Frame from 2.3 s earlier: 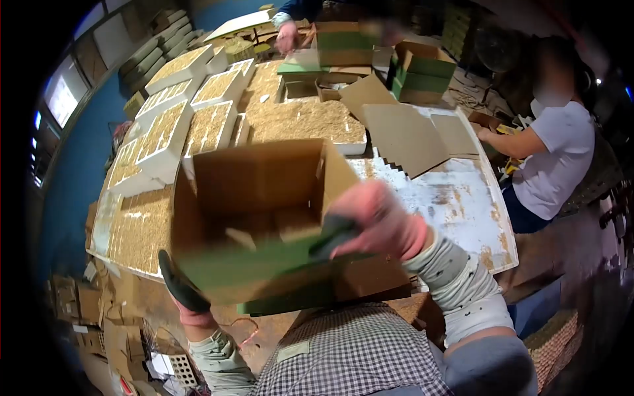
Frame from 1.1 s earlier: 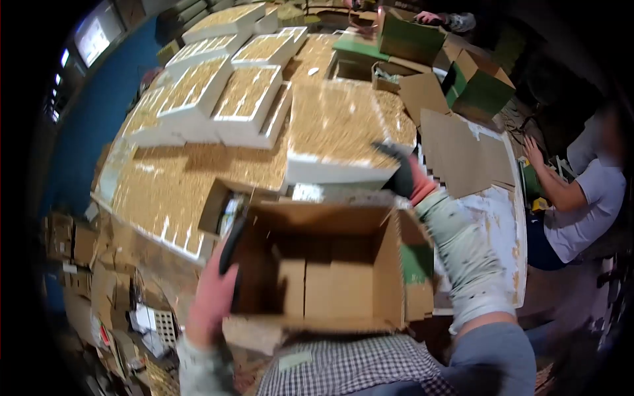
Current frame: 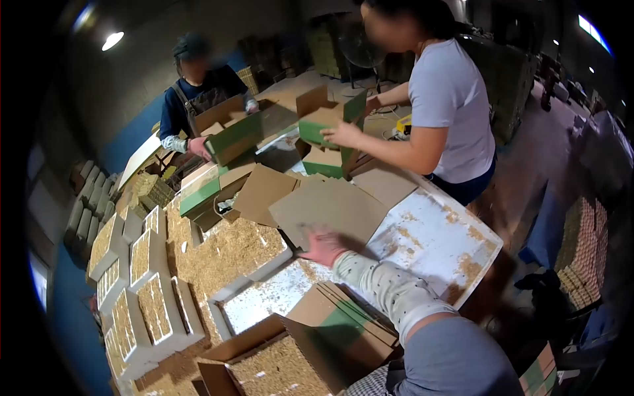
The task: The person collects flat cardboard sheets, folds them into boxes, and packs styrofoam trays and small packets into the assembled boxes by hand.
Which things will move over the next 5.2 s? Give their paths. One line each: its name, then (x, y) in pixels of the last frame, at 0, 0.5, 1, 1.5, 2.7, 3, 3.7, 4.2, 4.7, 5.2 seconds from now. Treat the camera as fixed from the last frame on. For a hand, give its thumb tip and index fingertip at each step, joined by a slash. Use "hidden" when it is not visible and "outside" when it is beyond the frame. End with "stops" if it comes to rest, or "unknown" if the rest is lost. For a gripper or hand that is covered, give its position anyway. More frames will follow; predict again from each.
green and brown cardboard box: (282, 361) (282, 361) (282, 361) (272, 362) (391, 251) stops
green and brown cardboard box: (342, 322) (342, 322) (342, 322) (342, 322) outside outside outside (242, 368) (231, 372) outside
styrofoam tray of husks: (127, 327) (127, 327) (127, 327) (127, 327) (127, 327) (127, 327) (127, 327) (128, 333) (152, 339) (250, 343)
flat cardboard sheet: (325, 213) (295, 235) (266, 384) (274, 377) hidden hidden hidden hidden hidden hidden
left hand: (199, 386)/(194, 374) (180, 379)/(176, 373) outside/(250, 389) (243, 387)/(231, 372) outside outside/(173, 391) (238, 356)/(229, 357) (142, 358)/(140, 365) (149, 379)/(153, 373) outside/(195, 380)
right hand: (301, 257)/(303, 230) (284, 261)/(267, 238) (305, 390)/(293, 370) (301, 354)/(308, 342) (270, 348)/(258, 320) (222, 354)/(192, 331) (296, 355)/(285, 333) (305, 380)/(296, 368) (295, 384)/(260, 355) (293, 373)/(278, 362)

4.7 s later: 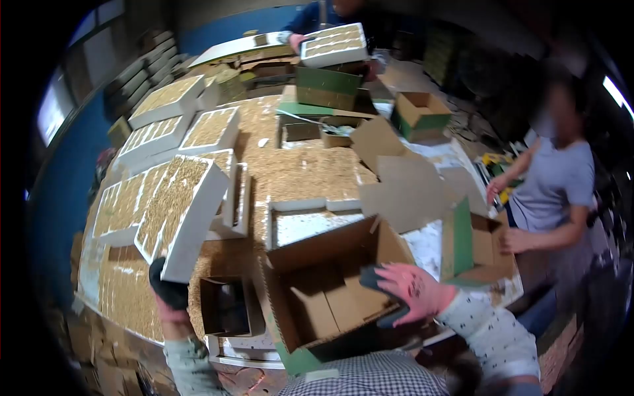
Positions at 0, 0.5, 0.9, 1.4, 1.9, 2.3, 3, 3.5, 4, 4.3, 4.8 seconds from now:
green and brown cardboard box: (337, 287) (371, 359) (337, 286) (327, 290) stops
styrofoam tray of husks: (180, 213) (365, 267) (326, 281) (326, 289) (326, 289) (326, 289) (326, 289) (326, 289) hidden hidden hidden
flat cardboard sheet: (408, 190) (408, 190) (408, 190) (408, 190) (408, 190) (408, 190) (401, 193) (439, 186) (325, 291) (342, 293) (342, 293)
handful of rice husks: hidden hidden hidden hidden (300, 191) (300, 247) hidden hidden hidden hidden hidden
left hand: (160, 257)/(169, 252) (283, 316)/(273, 284) (270, 313)/(262, 282) (271, 317)/(249, 283) (270, 314)/(256, 279) (252, 300)/(240, 280) (203, 303)/(190, 298) (213, 304)/(205, 296) (301, 323)/(302, 298) (247, 316)/(238, 288) (309, 316)/(267, 283)
right hand: (390, 320)/(372, 279) (448, 296)/(441, 282) (388, 284)/(385, 274) (329, 192)/(334, 165) (303, 198)/(296, 184) (304, 274)/(280, 242) (408, 206)/(416, 193) (492, 196)/(492, 175) (372, 281)/(365, 251) (385, 242)/(391, 215) (372, 269)/(376, 253)

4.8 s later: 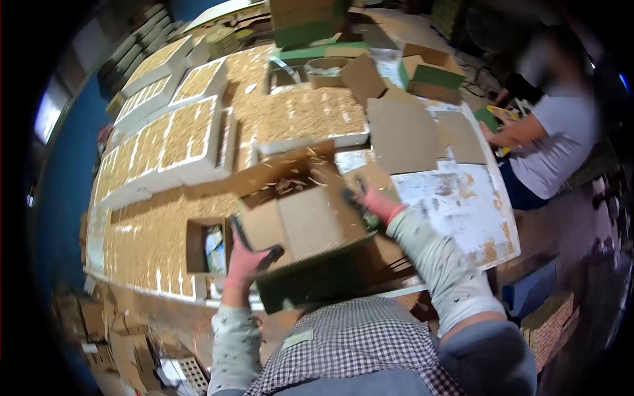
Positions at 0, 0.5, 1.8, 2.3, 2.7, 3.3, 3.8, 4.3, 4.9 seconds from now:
green and brown cardboard box: (297, 218) (463, 209) (469, 177) (469, 177) (469, 177) (469, 177) (469, 177) hidden hidden
green and brown cardboard box: (337, 277) (347, 230) (301, 236) (358, 253) (356, 248) (314, 213) (301, 206) (301, 206) (306, 228)
styrofoam tray of husks: (190, 134) (190, 134) (190, 134) (190, 134) (190, 134) (189, 136) (219, 143) (342, 187) (310, 217)
left hand: (276, 248)/(240, 216) (315, 202)/(299, 194) (303, 290)/(307, 275) (298, 237)/(290, 215) (326, 189)/(306, 170) (194, 161)/(190, 169) (182, 196)/(189, 186) (259, 240)/(240, 207) (247, 249)/(243, 227)
right hand: (342, 199)/(350, 185) (479, 242)/(471, 232) (347, 230)/(343, 159) (418, 312)/(385, 257) (395, 215)/(405, 182) (358, 249)/(356, 232) (359, 243)/(343, 188) (426, 226)/(416, 206) (367, 229)/(374, 209)

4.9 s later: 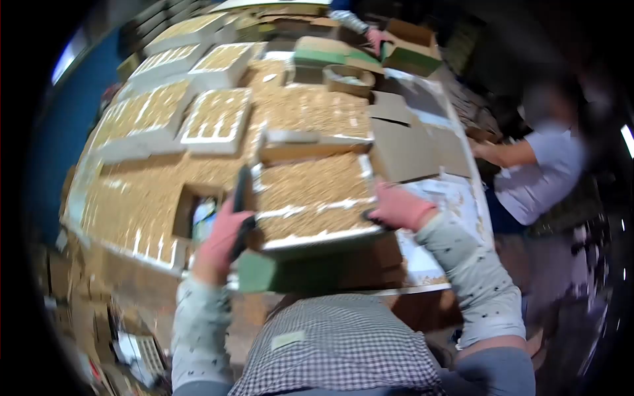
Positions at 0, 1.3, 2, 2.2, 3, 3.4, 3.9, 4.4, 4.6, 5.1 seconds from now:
green and brown cardboard box: (312, 203) (308, 212) (336, 230) (429, 226) (457, 203) stops
green and brown cardboard box: (327, 269) (327, 269) (330, 235) (331, 228) (331, 200) (346, 204) (334, 229) (338, 209) (338, 208) (337, 229)
styrofoam tray of husks: (218, 119) (218, 119) (218, 119) (218, 119) (218, 119) (218, 119) (218, 119) (217, 109) (217, 101) (311, 126)
flat cardboard sheet: (406, 147) (312, 219) (351, 240) hidden hidden hidden hidden hidden hidden hidden
left hand: (253, 210)/(252, 189) (275, 242)/(285, 219) (297, 239)/(288, 207) (321, 200)/(319, 178) (330, 298)/(348, 278) (320, 186)/(307, 173) (292, 176)/(279, 166) (221, 125)/(199, 147) (219, 110)/(200, 133) (237, 163)/(248, 155)
right hand: (368, 214)/(376, 199) (353, 229)/(354, 218) (385, 251)/(386, 236) (446, 263)/(436, 255) (364, 142)/(377, 118) (365, 249)/(355, 205) (399, 201)/(396, 188) (364, 239)/(370, 224) (360, 233)/(361, 214) (415, 167)/(392, 151)

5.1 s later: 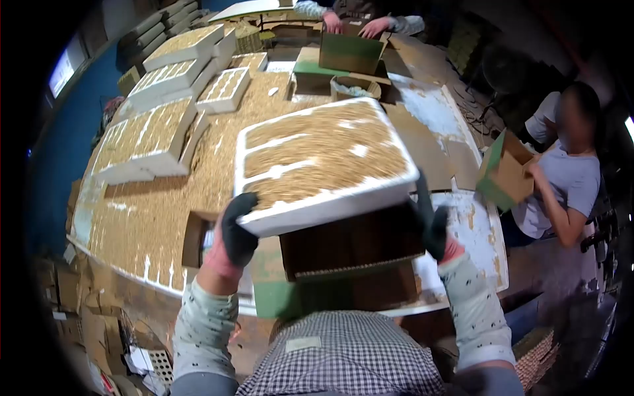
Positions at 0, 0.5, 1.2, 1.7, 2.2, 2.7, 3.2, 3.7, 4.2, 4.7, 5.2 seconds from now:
green and brown cardboard box: (352, 243) (352, 243) (352, 243) (352, 243) (352, 243) (340, 225) (450, 250) (497, 235) stops
green and brown cardboard box: (327, 292) (327, 292) (327, 292) (327, 292) (327, 292) (327, 292) (345, 256) (361, 247) (350, 253) (361, 263) (342, 232)
styrofoam tray of husks: (322, 163) (333, 224) (346, 223) hidden hidden hidden hidden hidden hidden hidden hidden
flat cardboard sheet: (419, 159) (419, 159) (413, 156) (359, 214) (340, 232) (351, 230) hidden hidden hidden hidden hidden
left hand: (244, 203)/(256, 190) (243, 232)/(226, 207) (237, 194)/(235, 189) (325, 244)/(336, 193) (304, 236)/(306, 231) (314, 255)/(274, 214) (347, 217)/(337, 192) (374, 261)/(384, 228) (305, 239)/(274, 205) (333, 196)/(316, 168) (240, 199)/(242, 197)
right hand: (434, 205)/(408, 181) (397, 240)/(395, 212) (404, 183)/(425, 165) (431, 218)/(417, 193) (386, 233)/(386, 229) (371, 214)/(368, 211) (457, 283)/(453, 275) (425, 270)/(433, 225) (404, 265)/(393, 208) (405, 207)/(411, 176) (392, 276)/(396, 259)

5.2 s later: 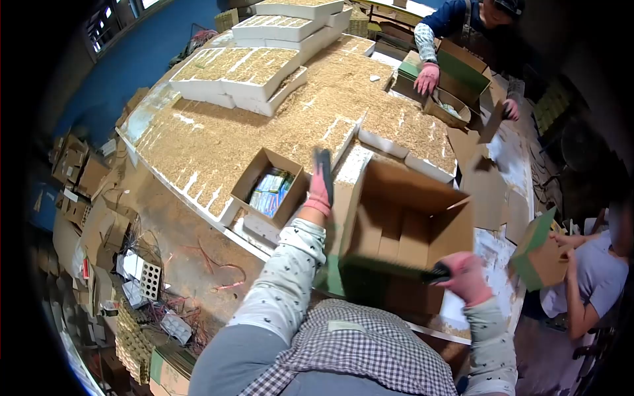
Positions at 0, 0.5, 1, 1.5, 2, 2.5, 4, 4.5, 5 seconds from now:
green and brown cardboard box: (406, 223) (407, 218) (409, 208) (410, 280) (410, 280) (415, 231) (410, 222) (441, 258) (524, 266)
green and brown cardboard box: hidden hidden (358, 278) (358, 278) (358, 278) (358, 278) (358, 278) (358, 278) (399, 235)
styrofoam tray of husks: (319, 139) (323, 138) (340, 94) (443, 212) (435, 212) (403, 224) hidden hidden hidden
left hand: (323, 155)/(322, 155) (306, 151)/(284, 169) (305, 125)/(310, 120) (370, 211)/(361, 173) (358, 194)/(368, 178) (275, 197)/(265, 187) (326, 220)/(340, 166) (394, 253)/(396, 220) (391, 190)/(398, 169)
right hand: (432, 282)/(442, 267) (430, 276)/(439, 265) (426, 275)/(433, 235) (506, 259)/(496, 254) (496, 244)/(491, 227) (451, 253)/(453, 243) (473, 235)/(475, 228) (461, 288)/(464, 276) (519, 294)/(537, 299)

